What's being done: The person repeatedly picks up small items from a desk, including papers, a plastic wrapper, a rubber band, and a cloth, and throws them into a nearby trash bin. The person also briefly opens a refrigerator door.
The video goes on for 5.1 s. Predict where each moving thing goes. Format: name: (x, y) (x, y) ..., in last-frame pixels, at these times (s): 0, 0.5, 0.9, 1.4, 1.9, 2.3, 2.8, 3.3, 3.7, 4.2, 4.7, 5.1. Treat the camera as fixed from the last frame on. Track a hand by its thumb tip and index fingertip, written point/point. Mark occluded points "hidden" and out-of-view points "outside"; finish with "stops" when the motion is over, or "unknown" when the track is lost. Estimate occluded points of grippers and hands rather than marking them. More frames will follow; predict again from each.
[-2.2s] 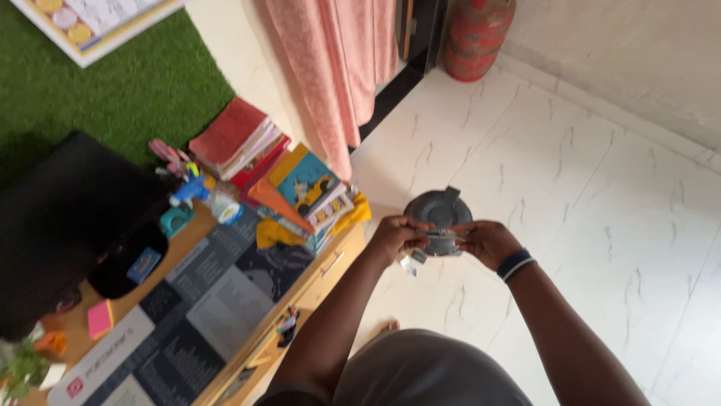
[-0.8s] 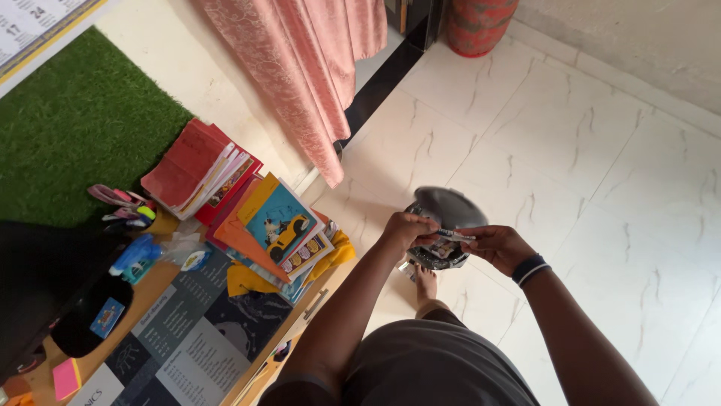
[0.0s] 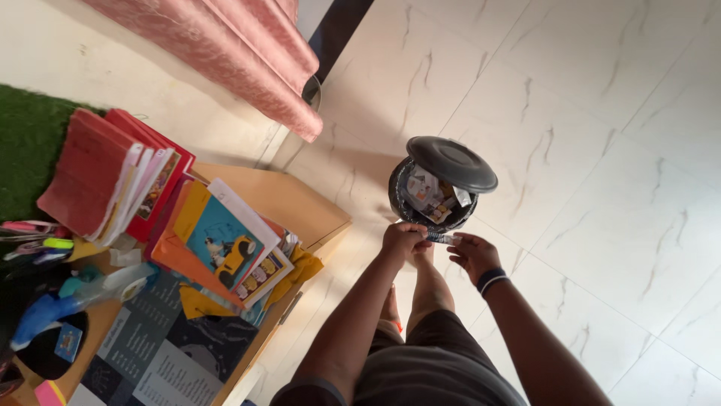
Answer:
black and white printed wrapper: (440, 238) (440, 211) (431, 177) hidden hidden hidden hidden hidden hidden hidden hidden hidden
left hand: (424, 233)/(425, 232) (425, 209)/(425, 209) (421, 174)/(419, 172) (422, 161)/(405, 152) (434, 214)/(431, 200) (363, 230)/(372, 210) outside/(205, 360) outside outside outside outside outside
right hand: (458, 243)/(454, 237) (455, 213)/(454, 209) (451, 178)/(451, 177) (455, 161)/(454, 159) (468, 197)/(459, 195) (467, 172)/(451, 169) (339, 173)/(326, 183) (203, 322)/(210, 324) outside outside outside outside

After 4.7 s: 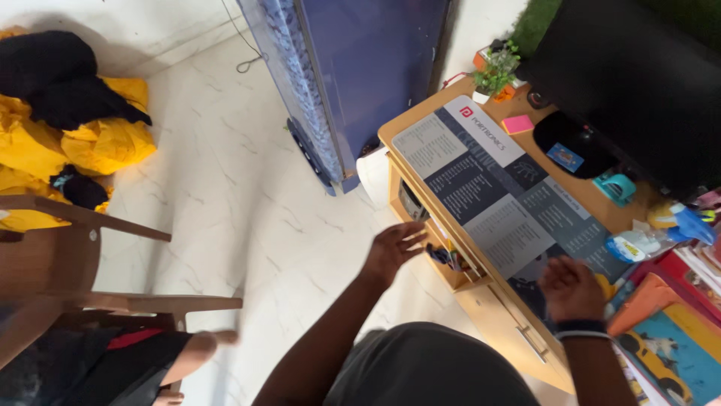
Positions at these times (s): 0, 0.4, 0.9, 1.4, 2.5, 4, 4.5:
curled poster sheet with white back: (373, 171) (373, 171) (373, 171) (373, 171) (438, 103) (445, 111) (439, 99)
left hand: (398, 232)/(412, 227) (351, 192)/(362, 188) (310, 144)/(317, 146) (339, 138)/(343, 140) (398, 128)/(397, 122) (406, 141)/(404, 138) (400, 147)/(399, 146)
right hand: (571, 261)/(561, 262) (480, 201)/(475, 205) (412, 160)/(406, 164) (383, 151)/(378, 157) (401, 109)/(400, 109) (411, 118)/(417, 119) (410, 113)/(416, 103)

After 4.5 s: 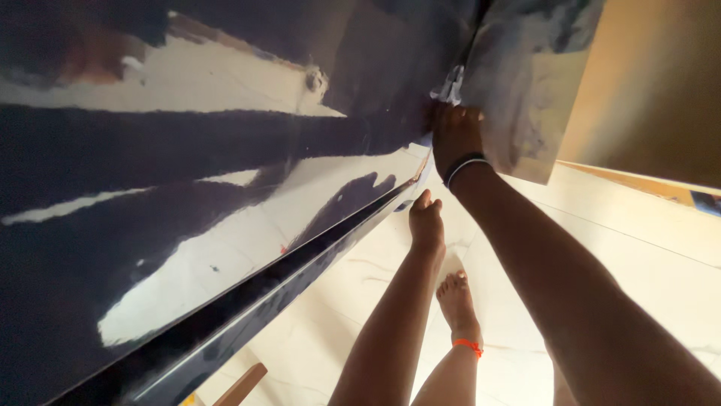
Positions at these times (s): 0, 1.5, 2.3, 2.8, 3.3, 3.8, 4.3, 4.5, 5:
crumpled white paper: (454, 87) (388, 134) (391, 205) (451, 356) hidden hidden hidden hidden hidden
curled poster sheet with white back: (520, 96) (468, 133) stops
left hand: (438, 200)/(428, 189) (406, 144)/(414, 138) (399, 201)/(403, 192) (419, 250)/(421, 231) (545, 394)/(545, 343) outside outside outside outside
right hand: (441, 134)/(443, 107) (412, 162)/(411, 143) (403, 211)/(405, 200) (430, 242)/(430, 233) (586, 355)/(584, 311) outside outside outside outside

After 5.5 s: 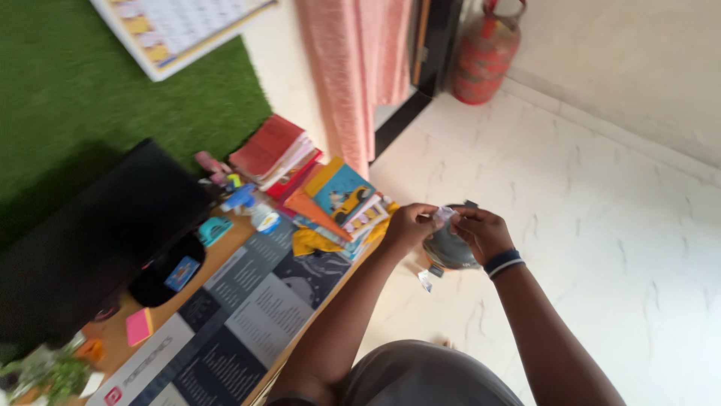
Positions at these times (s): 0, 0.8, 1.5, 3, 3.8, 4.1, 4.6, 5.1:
crumpled white paper: (444, 215) (493, 201) (484, 200) (463, 230) (455, 228) (453, 218) hidden hidden
left hand: (441, 222)/(438, 213) (488, 198)/(486, 202) (479, 199)/(478, 201) (459, 227)/(456, 231) (452, 224)/(450, 229) (449, 215)/(448, 220) (441, 222)/(445, 226) (442, 213)/(445, 215)
right hand: (459, 218)/(455, 213) (504, 201)/(501, 200) (495, 201)/(494, 200) (472, 229)/(470, 230) (461, 227)/(462, 227) (459, 219)/(460, 219) (474, 227)/(472, 227) (480, 211)/(475, 214)

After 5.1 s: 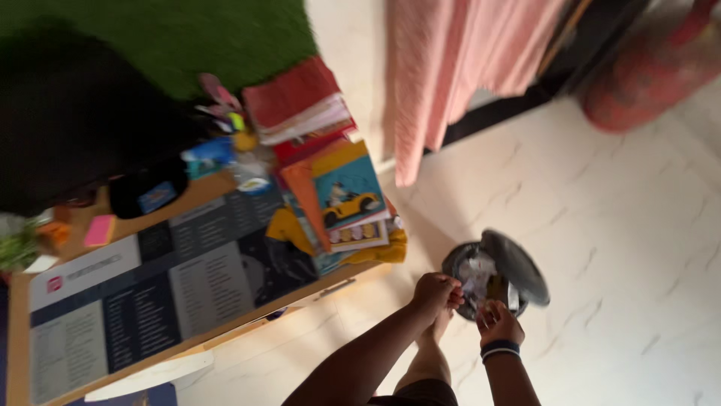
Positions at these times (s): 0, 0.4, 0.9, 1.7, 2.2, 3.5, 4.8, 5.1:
small dark wrapper: hidden hidden hidden hidden hidden (285, 250) (219, 292) (233, 318)
left hand: (454, 282)/(457, 286) (420, 249)/(424, 251) (357, 257)/(361, 257) (296, 314)/(302, 310) (208, 340)/(215, 337) (286, 268)/(286, 271) (212, 295)/(220, 289) (219, 321)/(225, 316)
right hand: (503, 303)/(497, 300) (503, 266)/(497, 260) (461, 249)/(457, 242) (403, 245)/(396, 243) (316, 275)/(312, 277) (290, 252)/(289, 241) (219, 290)/(219, 285) (240, 316)/(243, 307)

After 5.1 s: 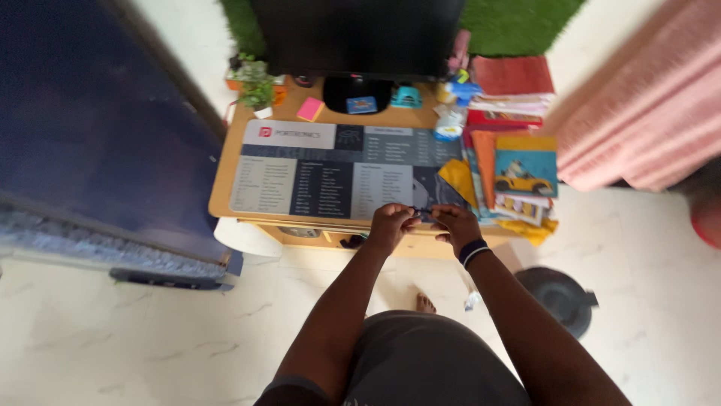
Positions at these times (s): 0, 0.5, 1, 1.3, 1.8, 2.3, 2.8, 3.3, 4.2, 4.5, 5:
small dark wrapper: (422, 213) (477, 247) (565, 311) (585, 330) (596, 317) (605, 307) (603, 300) (598, 309) (574, 339) (578, 338) (584, 326)
left hand: (412, 210)/(412, 210) (475, 246)/(474, 246) (558, 306)/(554, 310) (584, 326)/(573, 333) (589, 308)/(588, 307) (614, 300)/(601, 297) (605, 299)/(599, 292) (595, 307)/(590, 306) (572, 330)/(570, 330) (577, 331)/(576, 333) (579, 321)/(577, 321)
right hand: (435, 213)/(433, 209) (487, 253)/(483, 249) (579, 317)/(572, 310) (602, 338)/(594, 335) (614, 324)/(606, 316) (610, 310)/(605, 303) (614, 302)/(605, 298) (614, 314)/(606, 306) (606, 351)/(596, 342) (615, 343)/(606, 337) (595, 333)/(589, 332)

